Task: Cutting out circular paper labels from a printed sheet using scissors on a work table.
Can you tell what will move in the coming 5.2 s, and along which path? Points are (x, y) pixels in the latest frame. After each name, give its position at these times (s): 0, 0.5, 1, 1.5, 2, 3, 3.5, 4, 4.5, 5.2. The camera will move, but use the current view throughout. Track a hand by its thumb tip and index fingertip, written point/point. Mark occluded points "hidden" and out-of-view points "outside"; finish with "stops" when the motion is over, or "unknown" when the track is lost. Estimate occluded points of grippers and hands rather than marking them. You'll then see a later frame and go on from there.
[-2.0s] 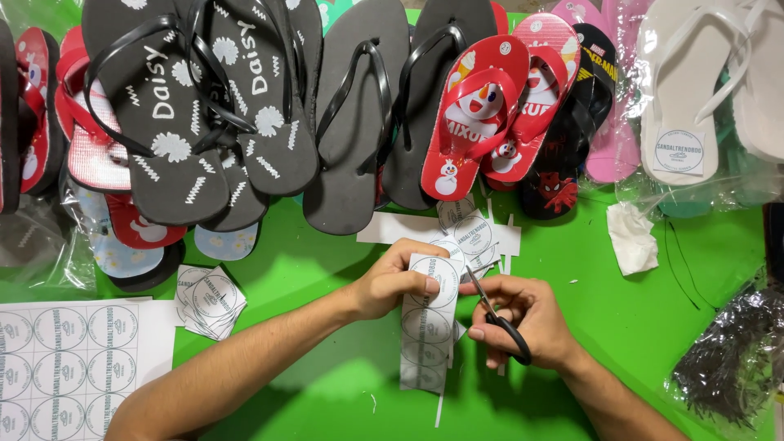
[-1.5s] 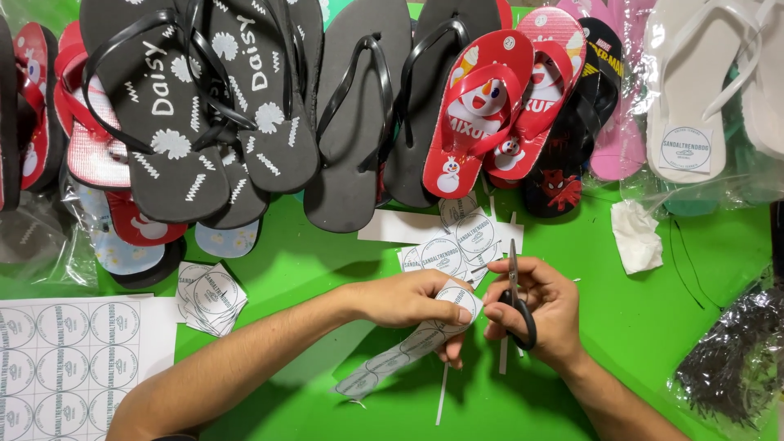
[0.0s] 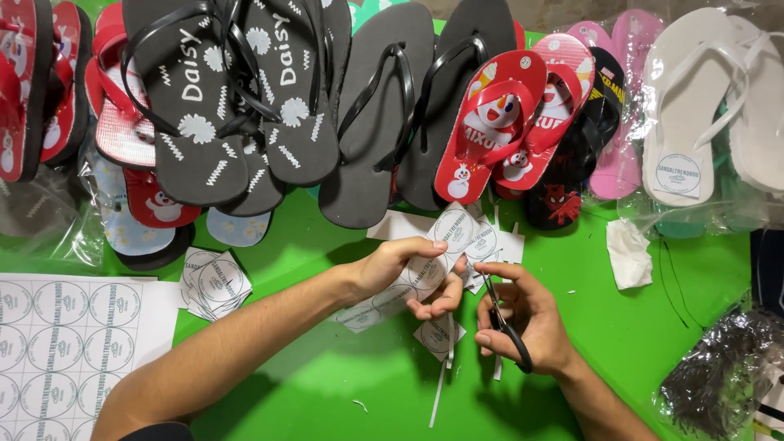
black-handled scissors: (501, 321) (535, 298) (553, 298) (551, 291) (510, 322) (502, 320) stops
paper strip of four round labels: (416, 277) (417, 319) (433, 311) (439, 268) (428, 257) (451, 270) stops
left hand: (446, 250)/(453, 276) (473, 296)/(466, 332) (465, 330)/(490, 332) (463, 278)/(438, 326) (453, 251)/(444, 303) (471, 280)/(457, 301) (471, 275)/(446, 323) stops
right hand: (473, 337)/(476, 270) (508, 304)/(523, 266) (522, 295)/(544, 263) (524, 290)/(541, 255) (480, 333)/(489, 280) (475, 327)/(482, 290) stops

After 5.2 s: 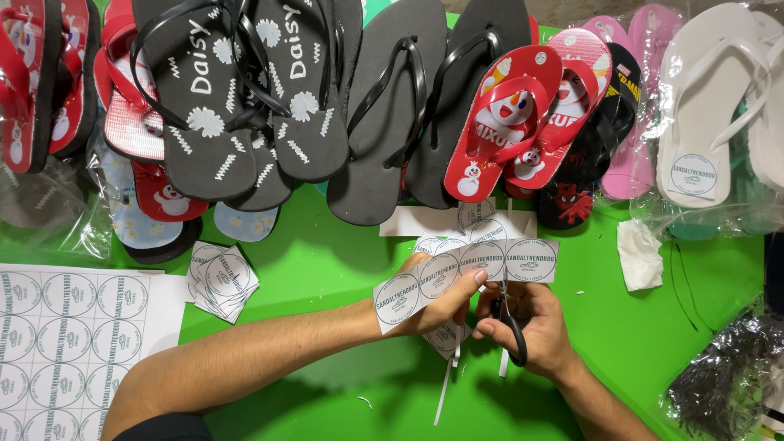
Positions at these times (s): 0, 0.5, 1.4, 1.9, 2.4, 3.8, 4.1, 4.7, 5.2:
left hand: (482, 275)/(458, 322) (481, 275)/(455, 324) (482, 278)/(488, 302) (481, 278)/(493, 299) (480, 280)/(492, 301) stops

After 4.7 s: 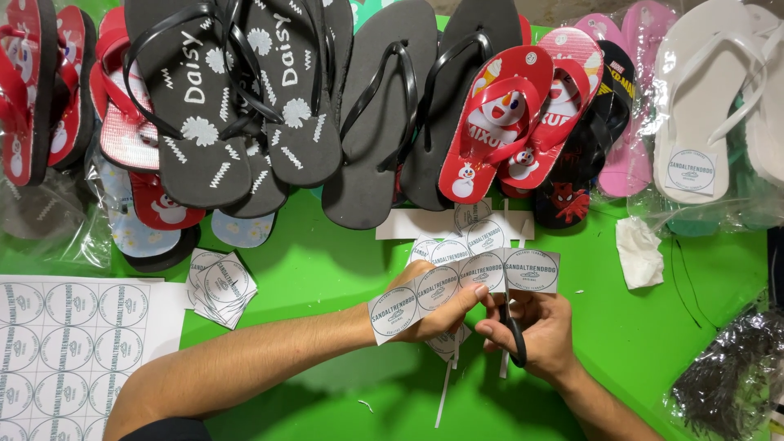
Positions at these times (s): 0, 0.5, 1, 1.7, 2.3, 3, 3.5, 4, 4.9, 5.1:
left hand: (479, 287)/(487, 306) (479, 288)/(485, 305) (479, 288)/(482, 302) (477, 285)/(471, 306) (479, 289)/(469, 308) (479, 287)/(473, 311) (479, 290)/(474, 310) (481, 291)/(457, 305) (479, 292)/(466, 312) (480, 291)/(451, 306)
right hand: (477, 327)/(487, 300) (477, 327)/(488, 297) (478, 325)/(490, 300) (479, 324)/(492, 292) (480, 320)/(494, 298) (480, 319)/(494, 297) (481, 320)/(492, 293) (482, 319)/(497, 289) (482, 321)/(498, 292) (480, 319)/(495, 286)

